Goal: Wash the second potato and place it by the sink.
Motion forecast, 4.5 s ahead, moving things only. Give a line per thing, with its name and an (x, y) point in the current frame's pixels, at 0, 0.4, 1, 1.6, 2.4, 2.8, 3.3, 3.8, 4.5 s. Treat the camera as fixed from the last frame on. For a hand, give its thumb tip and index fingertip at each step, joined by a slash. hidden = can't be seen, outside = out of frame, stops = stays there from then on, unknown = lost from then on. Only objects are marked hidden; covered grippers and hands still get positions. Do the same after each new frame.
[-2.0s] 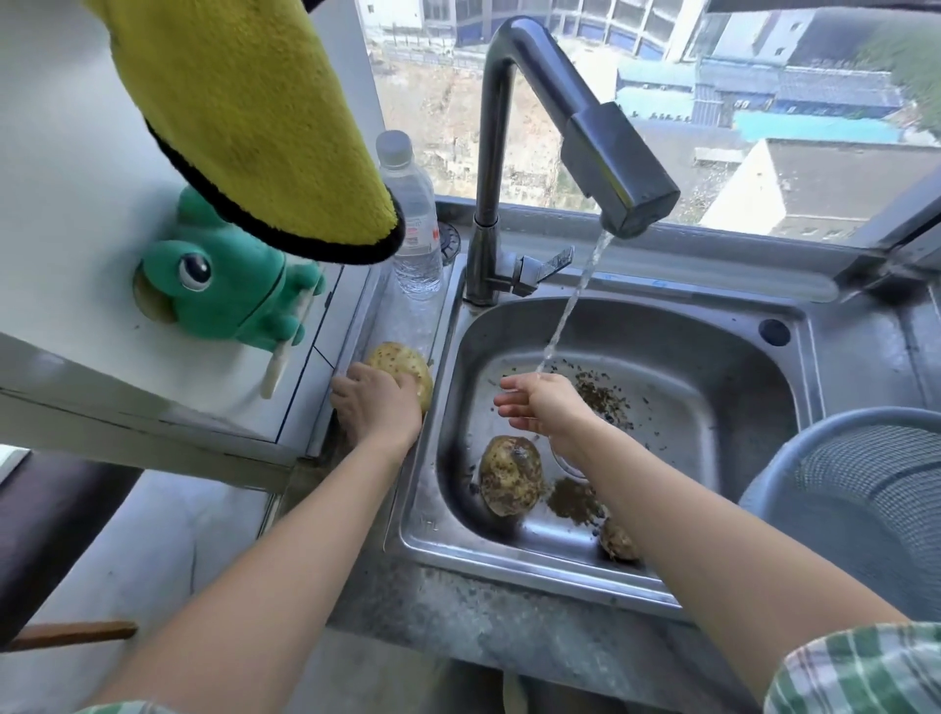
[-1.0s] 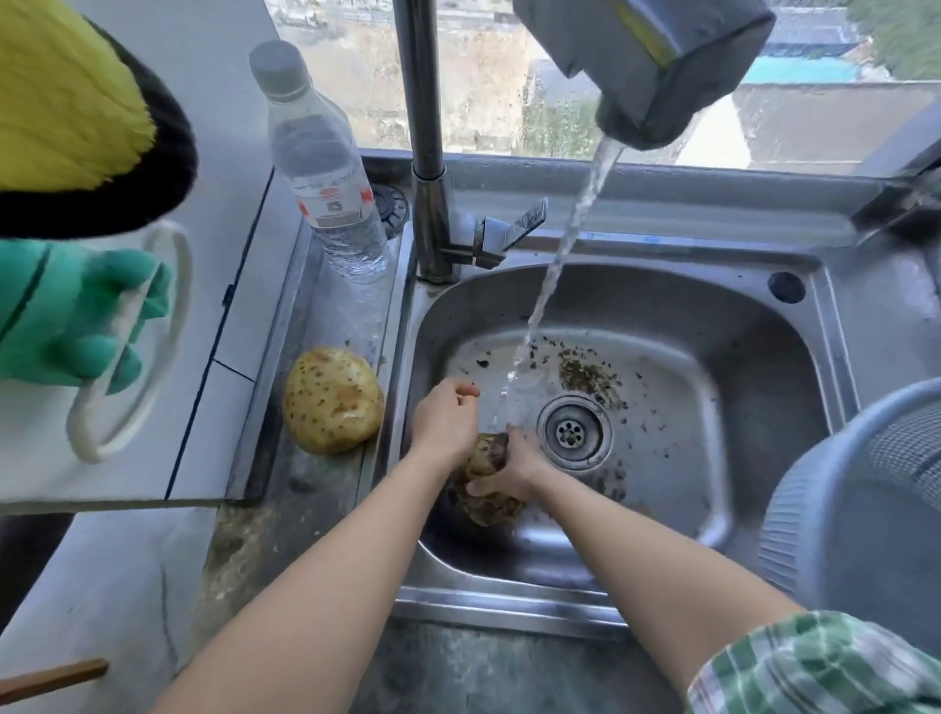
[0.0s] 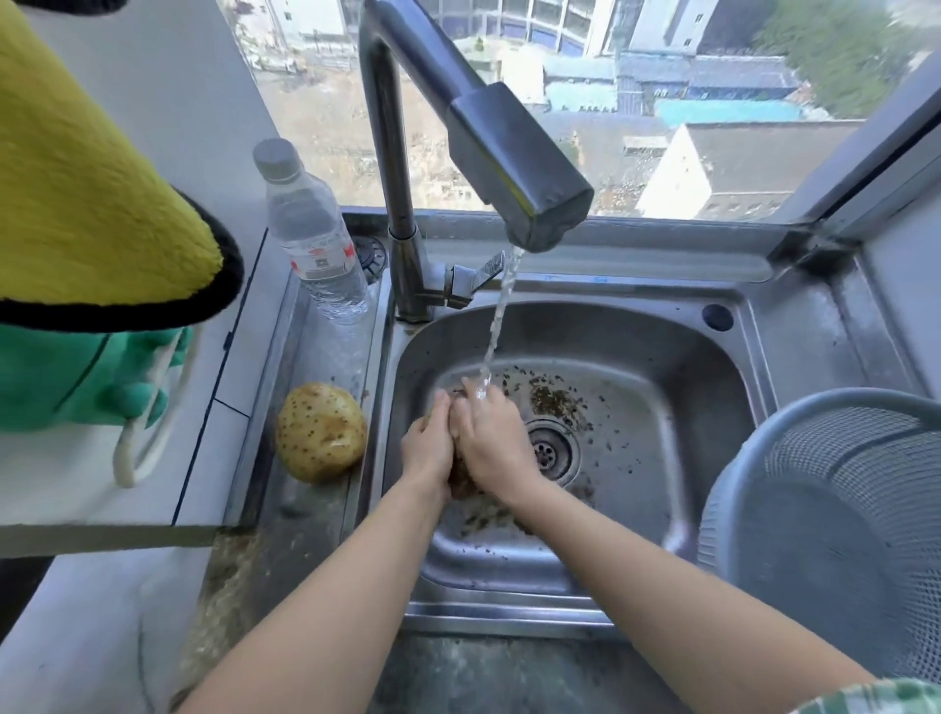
large oval potato: (463, 442) (457, 437) (478, 434) (464, 426) (463, 425) (470, 426) (491, 437) (488, 434) (489, 428)
left hand: (447, 389)/(466, 412) (428, 380)/(463, 399) (425, 384)/(450, 402) (422, 385)/(452, 398) (414, 383)/(443, 395) (412, 379)/(443, 399) (466, 377)/(471, 390) (472, 380)/(493, 381) (473, 372)/(485, 386)
right hand: (465, 394)/(464, 385) (447, 391)/(451, 378) (489, 371)/(477, 393) (457, 378)/(461, 372) (451, 384)/(463, 371) (449, 401)/(470, 373) (475, 386)/(479, 397) (477, 389)/(470, 406) (490, 384)/(477, 402)

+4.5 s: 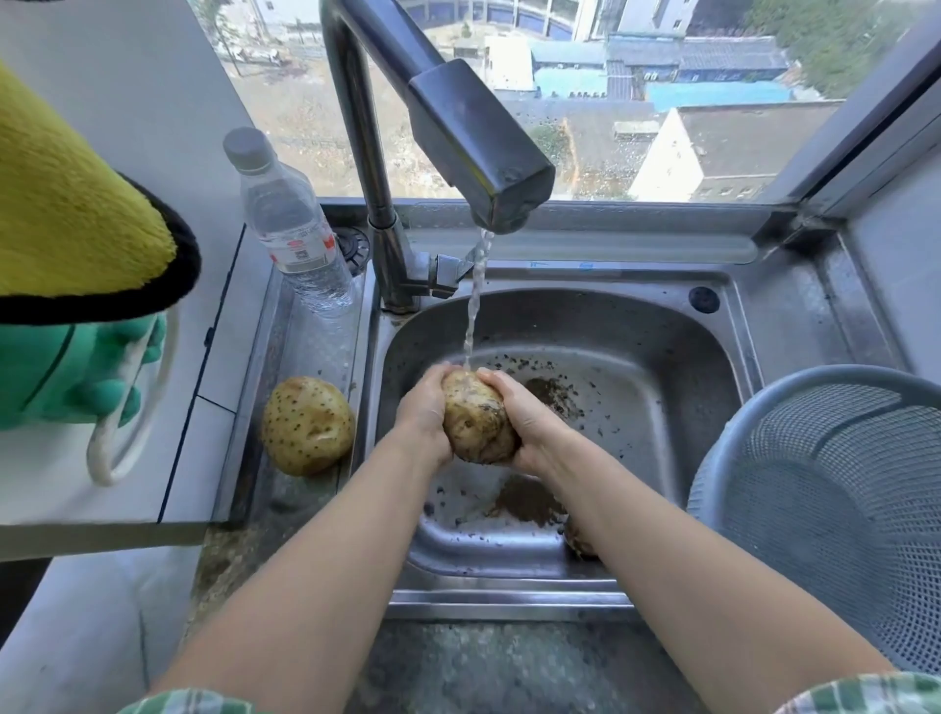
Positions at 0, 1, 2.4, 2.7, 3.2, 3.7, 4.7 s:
large oval potato: (476, 417) (479, 411) (470, 421) (494, 392) (520, 352) (511, 342) (457, 376)
left hand: (460, 362)/(473, 374) (449, 368)/(480, 399) (516, 398)/(440, 402) (541, 368)/(463, 377) (567, 329)/(494, 340) (556, 317)/(488, 332) (485, 345)/(438, 369)
right hand: (477, 373)/(465, 391) (453, 377)/(474, 379) (501, 151)/(518, 135) (539, 123)/(542, 108) (583, 112)/(572, 78) (571, 118)/(569, 89) (512, 270)/(498, 271)

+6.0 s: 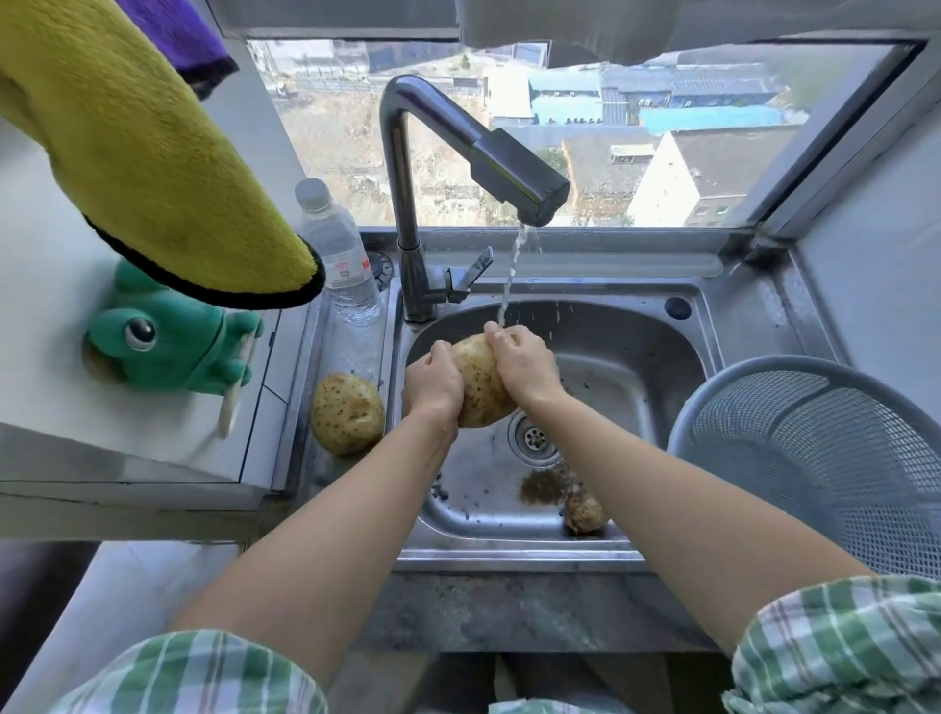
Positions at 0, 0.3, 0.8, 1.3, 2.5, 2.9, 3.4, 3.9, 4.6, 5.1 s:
large oval potato: (479, 380) (481, 376) (476, 375) (493, 368) (514, 359) (489, 357) (497, 366) (480, 368) (494, 383) (480, 402)
left hand: (438, 345)/(461, 358) (429, 344)/(454, 361) (437, 333)/(457, 354) (448, 327)/(469, 341) (480, 316)/(492, 336) (453, 321)/(467, 345) (500, 330)/(487, 352) (467, 345)/(494, 368) (473, 381)/(502, 411) (471, 357)/(471, 380)
right hand: (488, 324)/(492, 338) (510, 319)/(494, 341) (466, 325)/(478, 332) (498, 323)/(494, 339) (544, 318)/(512, 380) (485, 334)/(512, 352) (510, 318)/(489, 335) (492, 322)/(471, 335) (495, 323)/(490, 344) (475, 360)/(481, 362)

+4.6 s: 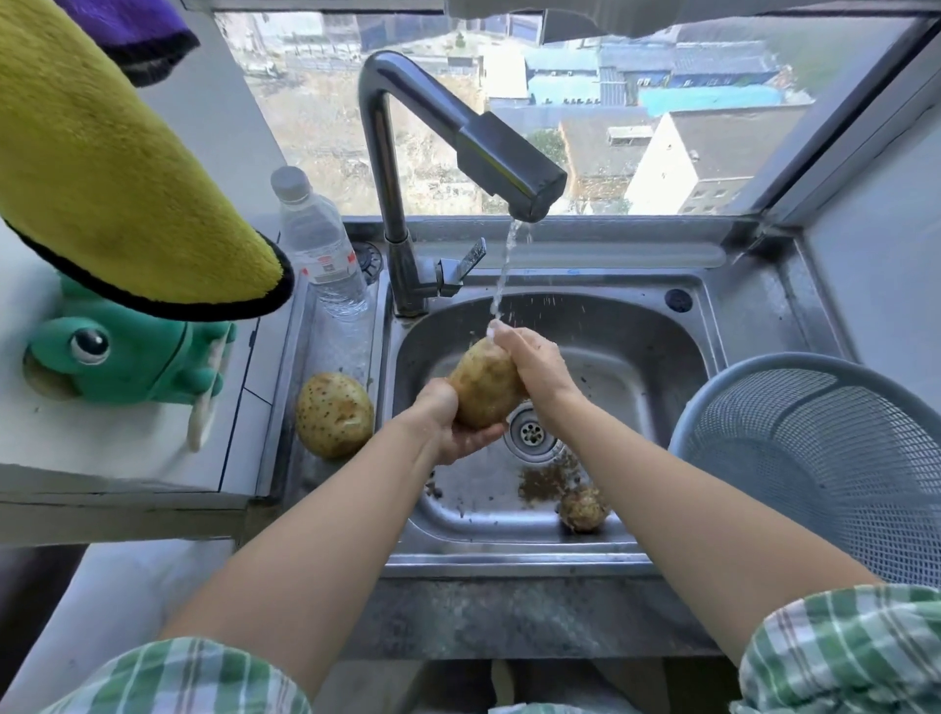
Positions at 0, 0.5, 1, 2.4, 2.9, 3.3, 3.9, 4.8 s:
large oval potato: (487, 383) (473, 400) (483, 425) (464, 413) (490, 412) (484, 398) (476, 402) (508, 398)
left hand: (465, 380)/(496, 411) (463, 355)/(464, 378) (459, 386)/(475, 410) (444, 385)/(462, 400) (515, 395)/(483, 389) (449, 367)/(471, 393) (447, 373)/(456, 384) (495, 372)/(490, 394)
right hand: (487, 321)/(483, 342) (467, 357)/(474, 359) (489, 377)/(480, 397) (460, 383)/(466, 361) (502, 384)/(489, 398) (497, 359)/(492, 378) (460, 378)/(482, 363) (533, 372)/(511, 387)

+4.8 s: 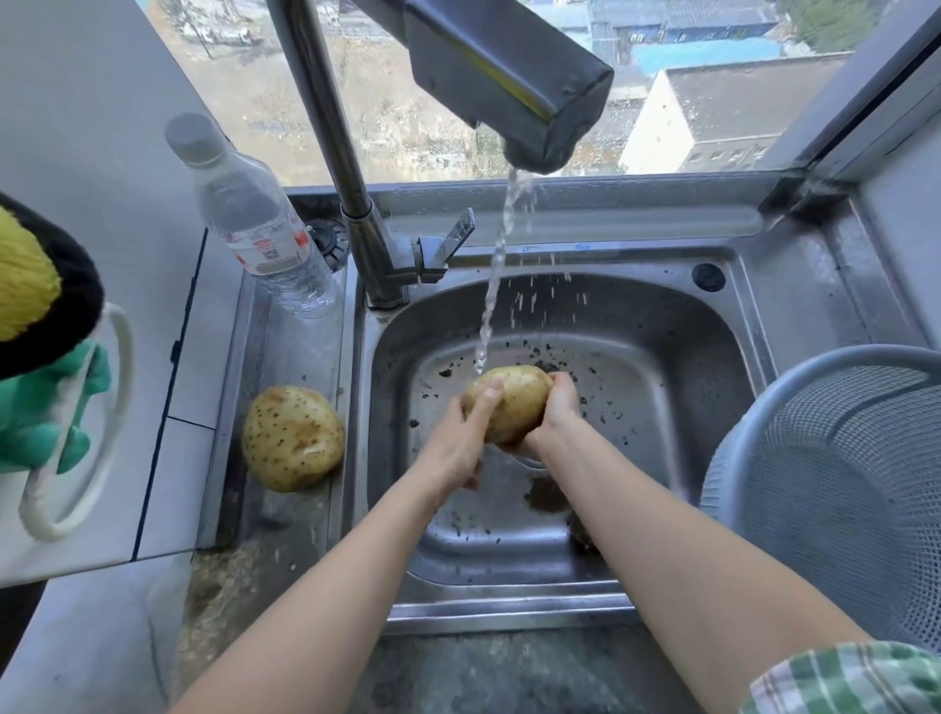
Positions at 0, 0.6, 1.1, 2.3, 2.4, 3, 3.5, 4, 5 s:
large oval potato: (507, 403) (484, 402) (493, 410) (471, 399) (467, 397) (493, 403) (488, 396) (484, 403) (478, 399)
left hand: (491, 377)/(486, 400) (444, 357)/(473, 377) (472, 376)/(489, 358) (445, 358)/(463, 388) (427, 362)/(466, 393) (483, 380)/(484, 355) (474, 365)/(472, 347) (475, 350)/(464, 379) (447, 382)/(493, 418)
right hand: (536, 371)/(510, 389) (505, 352)/(500, 389) (518, 379)/(483, 424) (486, 346)/(484, 369) (450, 371)/(466, 359) (505, 341)/(501, 374) (500, 332)/(496, 374) (514, 343)/(497, 370) (463, 350)/(463, 337)

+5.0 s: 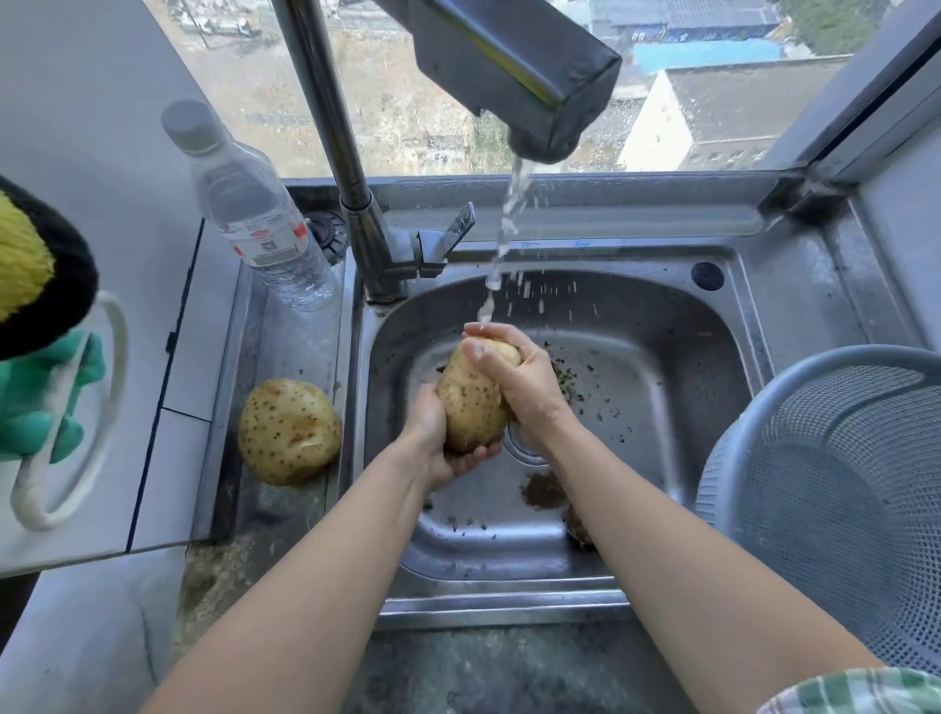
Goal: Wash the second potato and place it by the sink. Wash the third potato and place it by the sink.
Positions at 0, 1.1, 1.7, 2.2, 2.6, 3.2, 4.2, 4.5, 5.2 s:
large oval potato: (476, 395) (462, 413) (362, 510) (286, 561) (267, 554) stops
small muddy potato: (578, 527) (578, 527) (578, 527) (578, 527) (591, 519) (607, 508) (460, 395) (472, 395) (469, 378)
left hand: (446, 376)/(491, 414) (418, 381)/(453, 412) (373, 516)/(345, 496) (269, 581)/(232, 565) (390, 503)/(410, 499) (467, 434)/(479, 439) (439, 361)/(489, 382) (446, 353)/(494, 394) (483, 345)/(476, 377)
right hand: (463, 344)/(463, 332) (454, 356)/(454, 380) (359, 460)/(391, 458) (238, 554)/(296, 500) (455, 472)/(443, 486) (581, 498)/(594, 479) (460, 353)/(449, 362) (450, 361)/(446, 357) (491, 335)/(463, 353)

